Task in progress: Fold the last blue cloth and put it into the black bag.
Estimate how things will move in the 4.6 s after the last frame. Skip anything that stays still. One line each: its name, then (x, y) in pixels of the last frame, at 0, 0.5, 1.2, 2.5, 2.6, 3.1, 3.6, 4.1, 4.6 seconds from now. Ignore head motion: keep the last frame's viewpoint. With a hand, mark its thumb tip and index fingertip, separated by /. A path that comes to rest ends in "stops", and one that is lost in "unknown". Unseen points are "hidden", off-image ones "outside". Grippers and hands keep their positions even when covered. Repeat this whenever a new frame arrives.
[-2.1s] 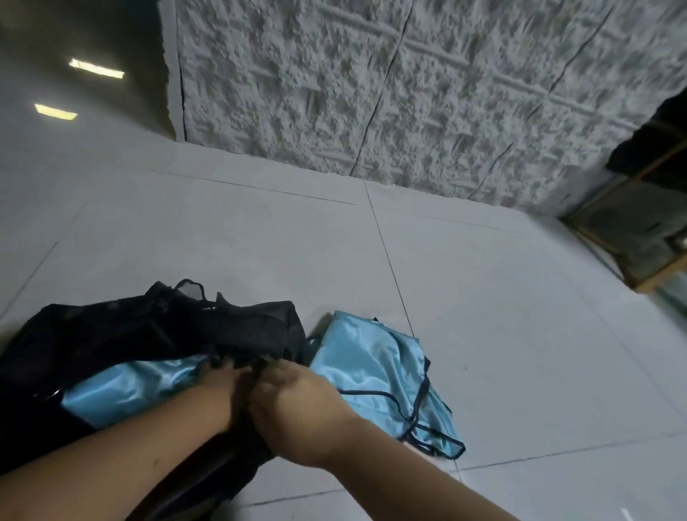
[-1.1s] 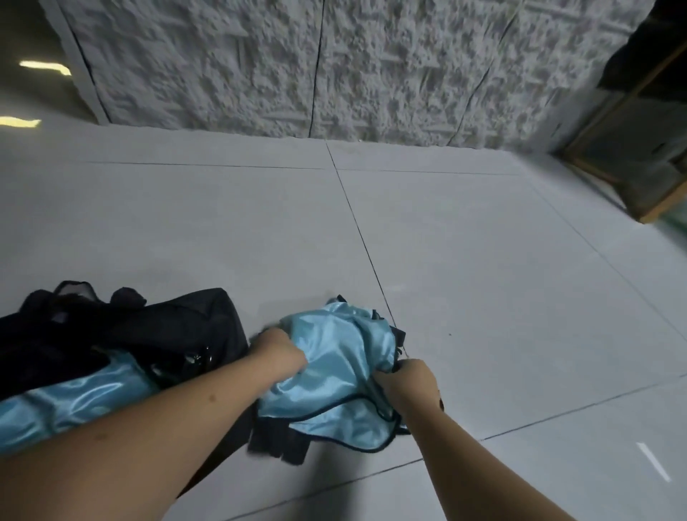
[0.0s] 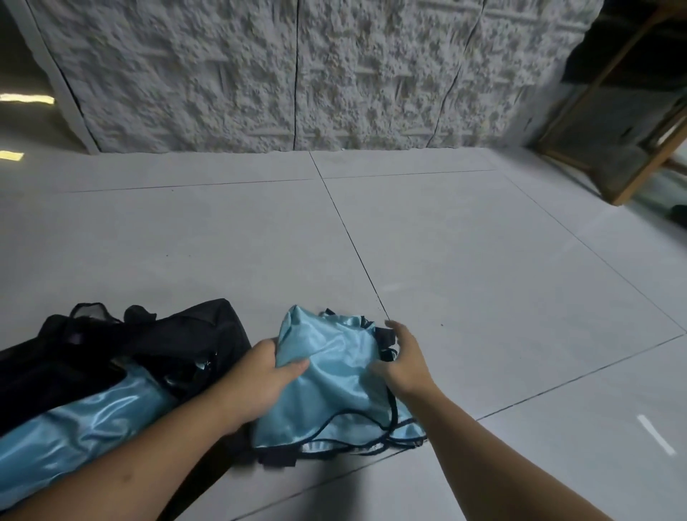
light blue satin cloth with black trim: (331, 381) (271, 370) (114, 414) (66, 421) (71, 409) (84, 397) (51, 393) (95, 398) (76, 405)
left hand: (307, 360)/(308, 357) (261, 302)/(275, 296) (58, 355)/(78, 354) (76, 378)/(81, 360) (54, 385)/(59, 363) (24, 420)/(33, 369) (44, 404)/(36, 377) (73, 435)/(66, 422) (56, 443)/(56, 411)
right hand: (372, 367)/(380, 329) (330, 345)/(325, 341) (239, 343)/(223, 357) (110, 365)/(104, 358) (145, 336)/(137, 334) (172, 372)/(189, 355) (110, 377)/(116, 362) (193, 395)/(196, 385) (171, 406)/(179, 383)

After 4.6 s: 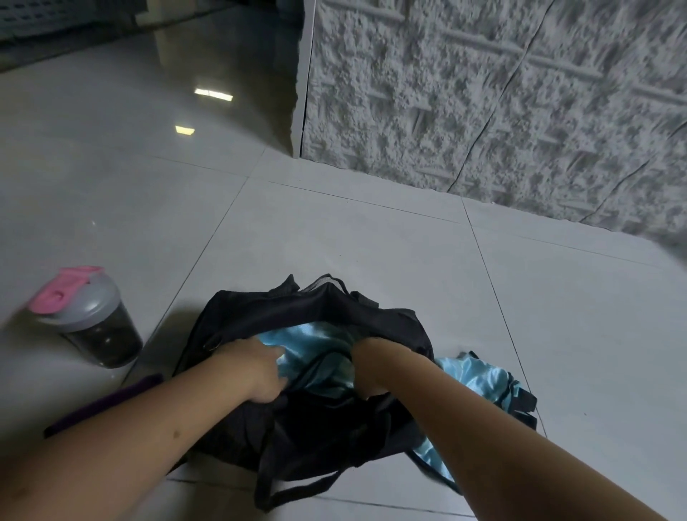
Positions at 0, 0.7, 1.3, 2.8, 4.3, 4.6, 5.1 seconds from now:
light blue satin cloth with black trim: (313, 354) (319, 364) (314, 374) stops
light blue satin cloth with black trim: (478, 387) (478, 387) (474, 417) (485, 406) (516, 260) (468, 280) (467, 228)
left hand: (287, 376)/(277, 351) (303, 395)/(296, 383) (484, 459)/(481, 443) (526, 385)/(524, 371) outside/(606, 101) (484, 59)/(447, 162) outside/(478, 125)
right hand: (360, 384)/(361, 367) (352, 410)/(356, 395) (497, 438)/(503, 443) (530, 377)/(513, 373) outside (667, 164)/(640, 190) (668, 207)/(639, 190)

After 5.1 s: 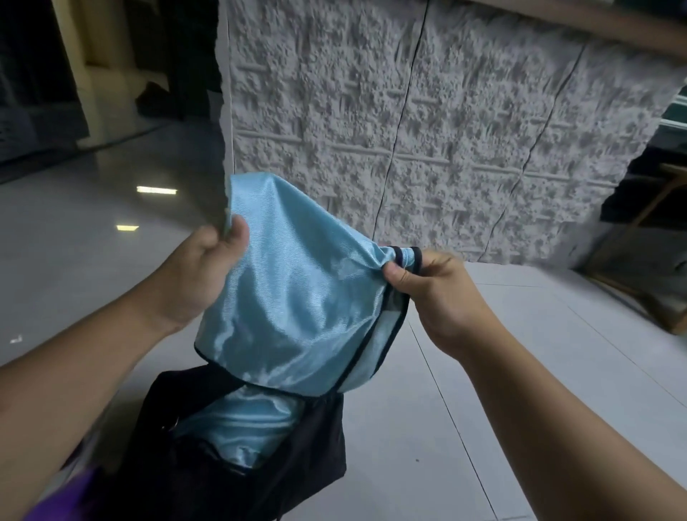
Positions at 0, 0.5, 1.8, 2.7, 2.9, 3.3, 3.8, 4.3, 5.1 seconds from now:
light blue satin cloth with black trim: (301, 292) (296, 285) (256, 362) (248, 432) (243, 441) (242, 417) (251, 409) (249, 410) (243, 424)
left hand: (252, 215)/(279, 244) (297, 260)/(304, 219) (229, 349)/(230, 315) (215, 413)/(218, 405) (213, 414)/(220, 408) (208, 408)/(214, 371) (218, 431)/(212, 394) (237, 417)/(243, 375) (235, 448)/(226, 403)
right hand: (384, 268)/(371, 261) (399, 285)/(348, 282) (296, 339)/(298, 340) (293, 394)/(289, 395) (272, 416)/(272, 416) (267, 401)/(266, 396) (271, 415)/(292, 405) (260, 400)/(277, 369) (272, 471)/(280, 404)

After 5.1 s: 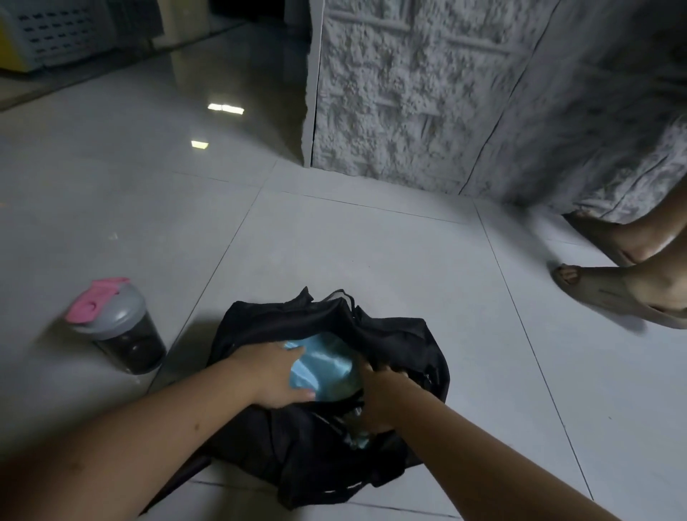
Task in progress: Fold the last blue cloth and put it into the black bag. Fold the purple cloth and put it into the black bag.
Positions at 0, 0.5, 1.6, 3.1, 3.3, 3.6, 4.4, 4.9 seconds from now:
light blue satin cloth with black trim: (322, 368) (324, 377) (327, 384) (247, 388) stops
purple cloth: hidden hidden hidden (133, 463) (117, 468) (78, 463) (350, 365) (347, 364)
left hand: (316, 395)/(305, 341) (292, 438)/(304, 357) (297, 386)/(291, 374) (131, 424)/(133, 428) (115, 455)/(124, 436) (79, 439)/(127, 404) (332, 375)/(347, 359) (313, 378)/(326, 334)
right hand: (353, 427)/(361, 353) (369, 400)/(376, 380) (362, 398)/(376, 397) (166, 429)/(187, 397) (157, 440)/(194, 386) (121, 430)/(111, 418) (360, 381)/(353, 379) (377, 381)/(379, 372)

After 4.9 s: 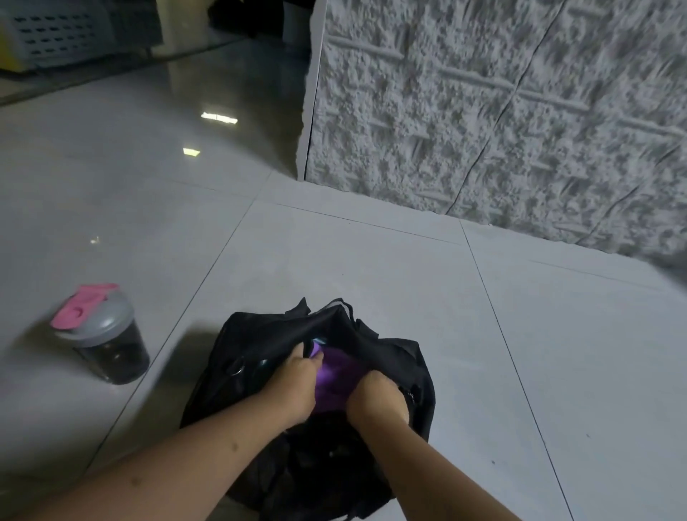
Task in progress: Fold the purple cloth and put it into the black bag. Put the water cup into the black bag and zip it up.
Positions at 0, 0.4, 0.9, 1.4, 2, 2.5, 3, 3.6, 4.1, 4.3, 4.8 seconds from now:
purple cloth: (336, 378) (321, 364) (315, 386) (295, 413) (64, 416) stops
grey shaker cup with pink cap: (105, 333) (105, 333) (105, 333) (105, 333) (105, 333) (114, 328) (178, 305) (230, 290) (235, 295) (234, 298) (244, 300)
black duffel bag: (315, 410) (315, 410) (315, 410) (315, 410) (315, 410) (315, 410) (315, 410) (288, 409) (295, 410) stops
left hand: (301, 392)/(316, 347) (311, 398)/(325, 347) (317, 394)/(308, 355) (278, 401)/(255, 407) (192, 308)/(188, 276) (134, 335)/(110, 293) (180, 303)/(165, 232) (219, 375)/(217, 370) (238, 373)/(235, 375) (233, 379)/(235, 375) (214, 379)/(219, 369)
right hand: (366, 395)/(367, 387) (327, 386)/(333, 344) (333, 412)/(360, 366) (328, 443)/(336, 411) (223, 359)/(243, 366) (147, 340)/(164, 294) (134, 333)/(191, 247) (208, 279)/(252, 245) (217, 280)/(262, 252) (216, 279)/(265, 256) (223, 287)/(271, 264)

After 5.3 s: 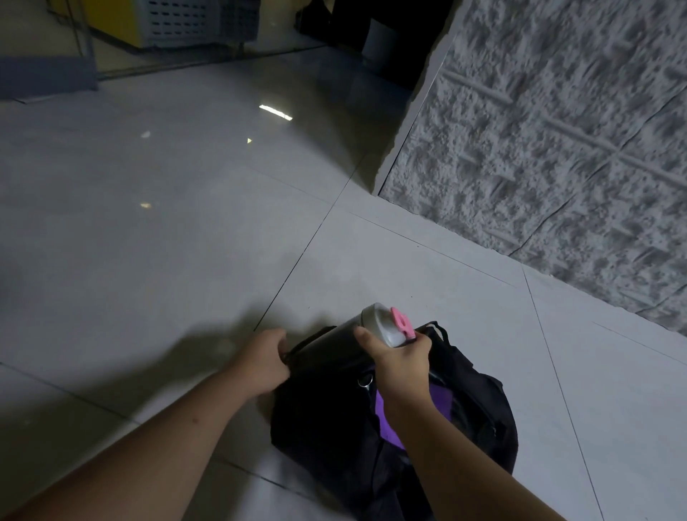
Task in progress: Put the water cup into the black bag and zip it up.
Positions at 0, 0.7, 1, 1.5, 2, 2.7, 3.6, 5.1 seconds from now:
grey shaker cup with pink cap: (354, 338) (319, 345) (320, 340) (308, 338) (313, 343) (309, 346) (304, 353) (304, 353)
black duffel bag: (392, 421) (396, 421) (381, 412) (380, 408) (379, 407) (386, 414) (367, 412) (375, 421)
left hand: (276, 371)/(281, 359) (276, 356)/(281, 356) (269, 349)/(276, 347) (294, 291)/(301, 310) (319, 321)/(324, 309) (323, 336)/(330, 315) (466, 427)/(455, 415) (485, 417)/(475, 413)
right hand: (357, 330)/(394, 327) (295, 366)/(337, 333) (292, 353)/(337, 331) (314, 367)/(335, 312) (332, 362)/(336, 364) (333, 344)/(347, 362) (502, 425)/(492, 413) (507, 436)/(492, 434)

